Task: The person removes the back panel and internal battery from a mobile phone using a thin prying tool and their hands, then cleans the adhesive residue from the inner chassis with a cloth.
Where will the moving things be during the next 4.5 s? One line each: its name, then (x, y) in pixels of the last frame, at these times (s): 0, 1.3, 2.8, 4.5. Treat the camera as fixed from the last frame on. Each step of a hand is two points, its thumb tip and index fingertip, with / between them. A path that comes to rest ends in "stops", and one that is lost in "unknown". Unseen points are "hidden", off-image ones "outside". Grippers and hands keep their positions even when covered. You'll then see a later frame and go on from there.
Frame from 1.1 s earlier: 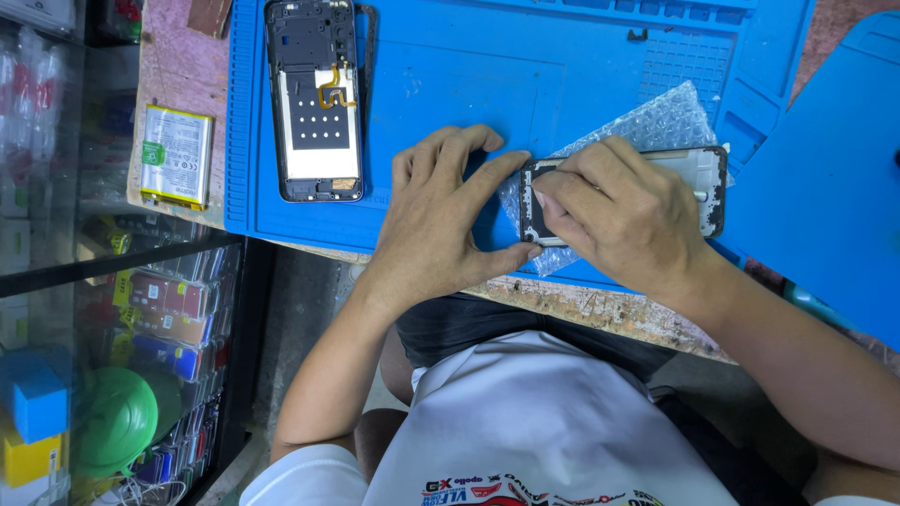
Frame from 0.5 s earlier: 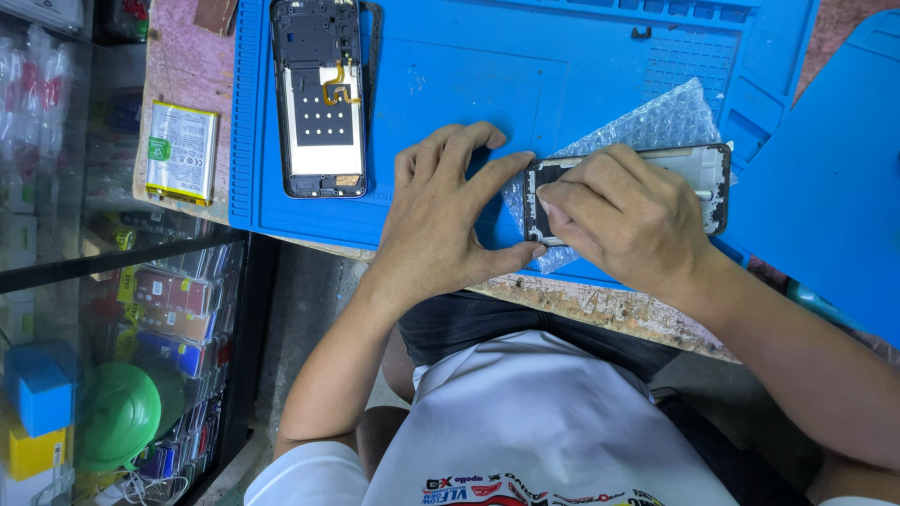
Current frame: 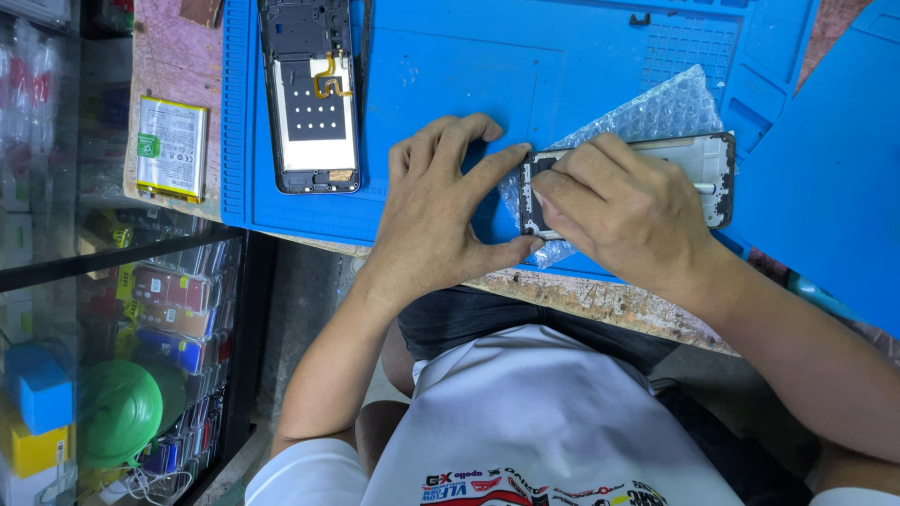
phone inner chassis frame: (627, 187) (626, 184) (630, 188) (612, 174)
clear bubble wrap sleeve: (645, 122) (645, 122) (645, 122) outside
left hand: (529, 252)/(521, 155) (526, 246)/(525, 144) (528, 250)/(521, 145) (526, 241)/(516, 132)
right hand: (543, 199)/(546, 181) (543, 238)/(539, 212) (546, 248)/(539, 213) outside

